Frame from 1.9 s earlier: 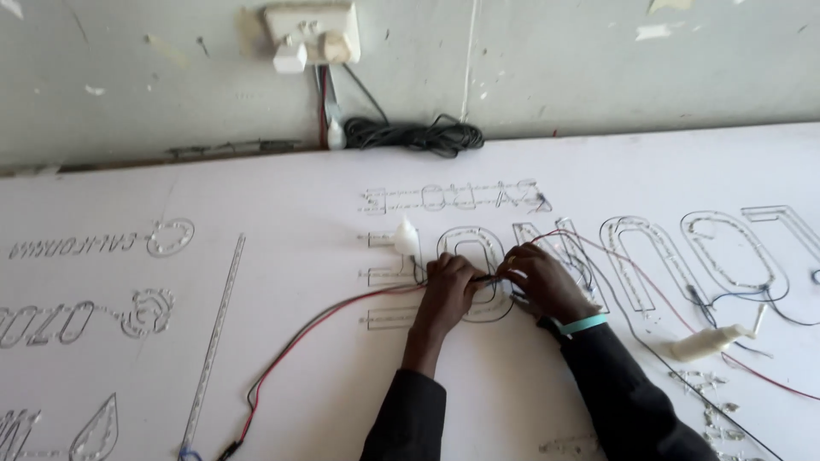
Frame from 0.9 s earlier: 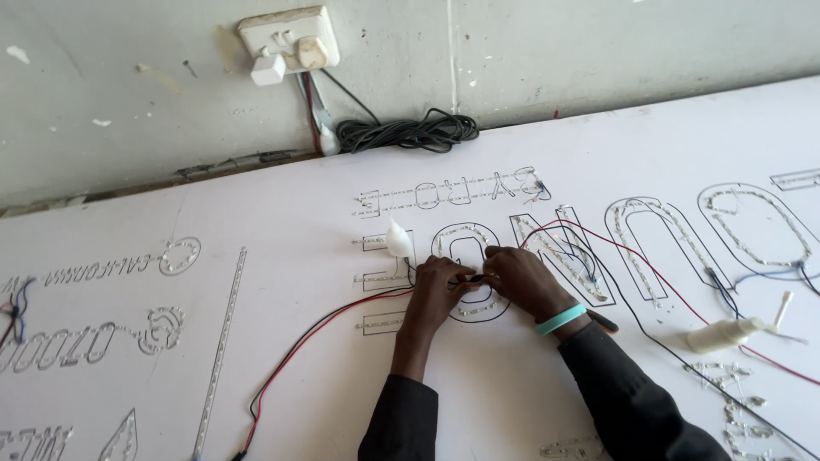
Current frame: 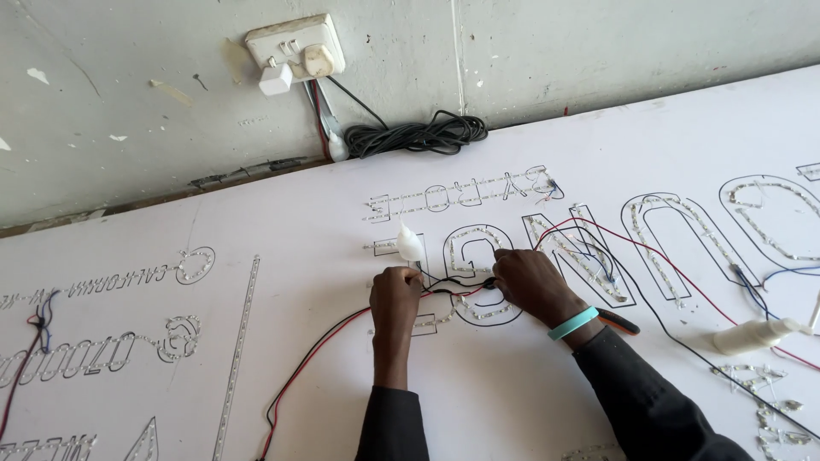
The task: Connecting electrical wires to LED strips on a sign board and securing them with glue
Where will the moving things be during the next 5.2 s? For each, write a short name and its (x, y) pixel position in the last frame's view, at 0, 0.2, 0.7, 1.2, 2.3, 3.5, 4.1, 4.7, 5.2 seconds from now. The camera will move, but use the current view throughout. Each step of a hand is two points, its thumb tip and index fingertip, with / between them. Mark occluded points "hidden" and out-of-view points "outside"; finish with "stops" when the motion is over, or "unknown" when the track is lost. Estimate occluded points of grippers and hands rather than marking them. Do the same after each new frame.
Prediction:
left hand: (418, 279)/(422, 278) (423, 283)/(419, 278) (432, 282)/(423, 271) (457, 294)/(448, 274) (453, 285)/(450, 282) (461, 284)/(448, 275) (475, 286)/(475, 274) (500, 296)/(485, 270) (501, 300)/(487, 270)
right hand: (505, 286)/(506, 284) (505, 284)/(506, 285) (506, 282)/(505, 285) (502, 282)/(504, 280) (479, 286)/(497, 284) (501, 281)/(493, 279) (514, 283)/(493, 272) (521, 294)/(502, 278) (724, 399)/(751, 427)

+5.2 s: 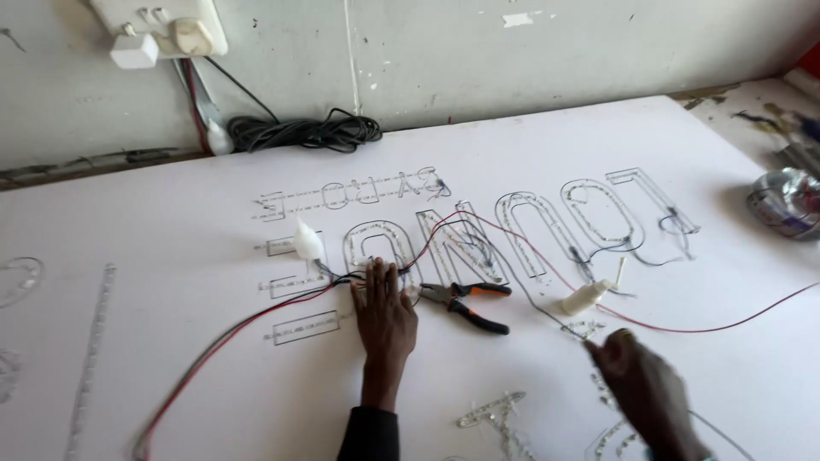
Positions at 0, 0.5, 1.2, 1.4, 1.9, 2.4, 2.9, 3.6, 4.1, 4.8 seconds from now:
small white glue bottle: (307, 241) (307, 241) (422, 221) (428, 237) (427, 244) (419, 249) (423, 236) (432, 247) (424, 223) (417, 213)
left hand: (406, 292)/(393, 265) (372, 286)/(373, 264) (378, 294)/(383, 262) (359, 287)/(367, 265) (356, 284)/(361, 267) (357, 283)/(360, 268) (360, 285)/(366, 276) (360, 283)/(367, 280) (359, 284)/(368, 280) (353, 292)/(366, 278)
right hand: (580, 350)/(598, 368) (314, 262)/(326, 229) (417, 225)/(415, 215) (414, 240)/(419, 227) (411, 248)/(415, 244) (405, 255)/(408, 249) (411, 241)/(417, 232) (424, 254)/(423, 238) (420, 230)/(425, 211) (525, 353)/(566, 365)

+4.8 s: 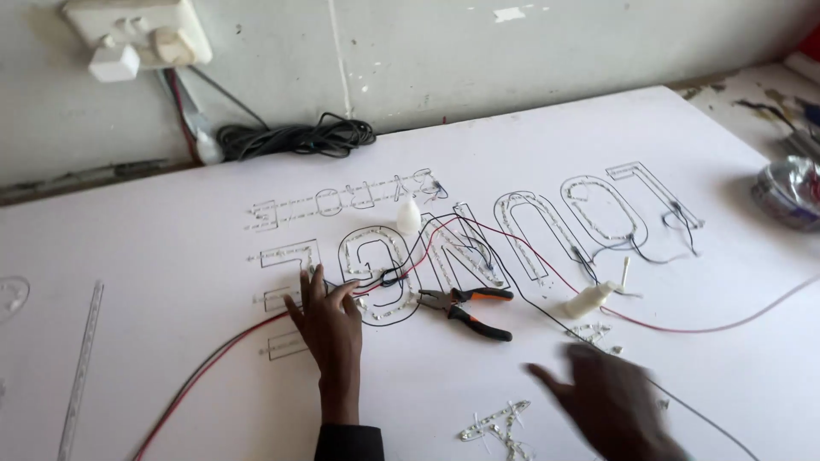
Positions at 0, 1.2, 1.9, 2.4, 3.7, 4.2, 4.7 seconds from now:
cream spray bottle with long nozzle: (588, 301) (523, 222) (571, 235) stops
pliers with black and orange handles: (463, 306) (463, 306) (463, 306) (463, 306) (380, 305) (387, 297) (386, 299)
left hand: (343, 300)/(356, 285) (346, 301)/(356, 288) (346, 293)/(355, 285) (362, 284)/(355, 283) stops
right hand: (519, 359)/(562, 370) (486, 229)/(528, 225) (406, 282)/(404, 281) (403, 280)/(404, 279) (421, 317)/(409, 295) (419, 323)/(407, 297) (413, 322)/(409, 299)

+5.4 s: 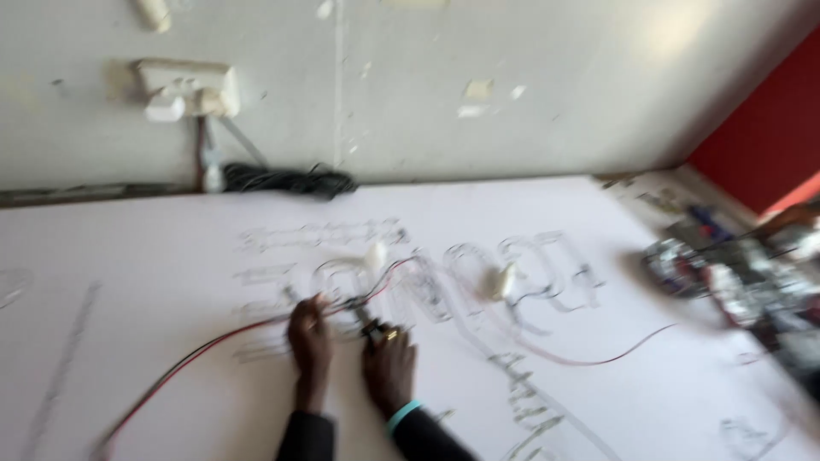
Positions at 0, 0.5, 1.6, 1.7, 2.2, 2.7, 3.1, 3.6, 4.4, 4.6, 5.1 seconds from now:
small white glue bottle: (375, 256) (375, 256) (501, 242) (537, 253) (572, 262) stops
pliers with black and orange handles: (373, 328) (358, 315) (623, 318) (623, 321) (686, 324) (681, 311) hidden hidden hidden hidden hidden
red and black wire pair: (354, 302) (346, 296) (346, 296) (346, 296) (346, 296) (351, 299) (346, 302) (348, 304) (360, 295) (342, 307) (338, 308)
left hand: (321, 300)/(331, 302) (347, 340)/(365, 360) (505, 251)/(497, 247) (548, 260)/(532, 258) (568, 272)/(557, 251) (393, 261)/(397, 247) (405, 265)/(406, 253) (396, 259)/(400, 251) (355, 256)/(347, 242) (380, 259)/(370, 252) (366, 260)/(369, 259)
right hand: (371, 341)/(384, 327) (356, 334)/(365, 318) (620, 336)/(632, 319) (622, 335)/(632, 320) (673, 329)/(692, 324) (626, 295)/(631, 287) (457, 283)/(469, 269) (437, 247)/(435, 246) (427, 235)/(436, 247) stops

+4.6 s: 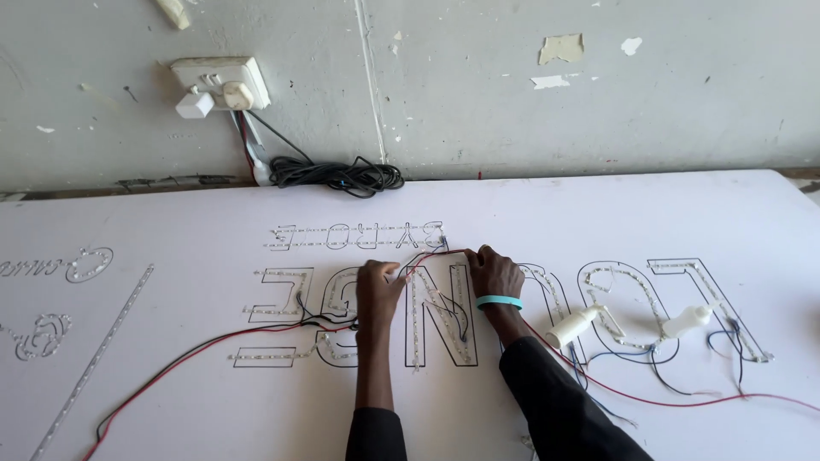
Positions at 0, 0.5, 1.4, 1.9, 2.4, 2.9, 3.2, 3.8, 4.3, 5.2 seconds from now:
red and black wire pair: (359, 324) (363, 322) (377, 313) (382, 297) (373, 303) (369, 309) (374, 313) (380, 309) stops
left hand: (407, 276)/(397, 266) (396, 273)/(401, 272) (397, 268)/(394, 272) (398, 263)/(390, 261) (383, 259)/(377, 260) (375, 314)/(379, 310) (373, 318)/(382, 314) (369, 323)/(377, 322) (367, 321)/(377, 321) (372, 315)/(378, 311)
right hand: (468, 252)/(481, 270) (462, 252)/(475, 270) (455, 259)/(463, 259) (464, 247)/(465, 248) (401, 262)/(401, 266) (403, 280)/(400, 279) (391, 292)/(399, 268) (391, 290)/(401, 267) (381, 308)/(400, 268) (381, 309)/(398, 268)

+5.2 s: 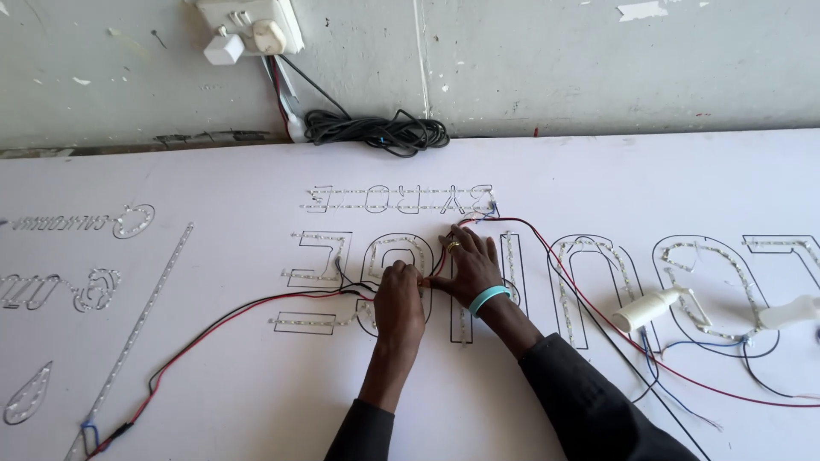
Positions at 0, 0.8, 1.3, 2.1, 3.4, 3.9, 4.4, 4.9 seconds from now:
small white glue bottle: (791, 315) (791, 315) (791, 315) (791, 315) (472, 255) (469, 263) (475, 236) (601, 206)
red and black wire pair: (422, 282) (423, 284) (418, 287) (402, 292) (393, 290) (395, 294) (391, 293) (389, 297)
left hand: (412, 288)/(418, 284) (418, 305)/(424, 291) (458, 290)/(432, 276) (456, 287)/(437, 272) (465, 280)/(425, 269) (466, 283)/(423, 269) (474, 285)/(425, 274) (479, 292)/(419, 277)
right hand: (421, 281)/(439, 237) (437, 271)/(450, 232) (439, 261)/(452, 241) (443, 265)/(444, 232) (453, 256)/(471, 251) (454, 261)/(472, 257) (470, 242)/(487, 230) (600, 213)/(623, 188)

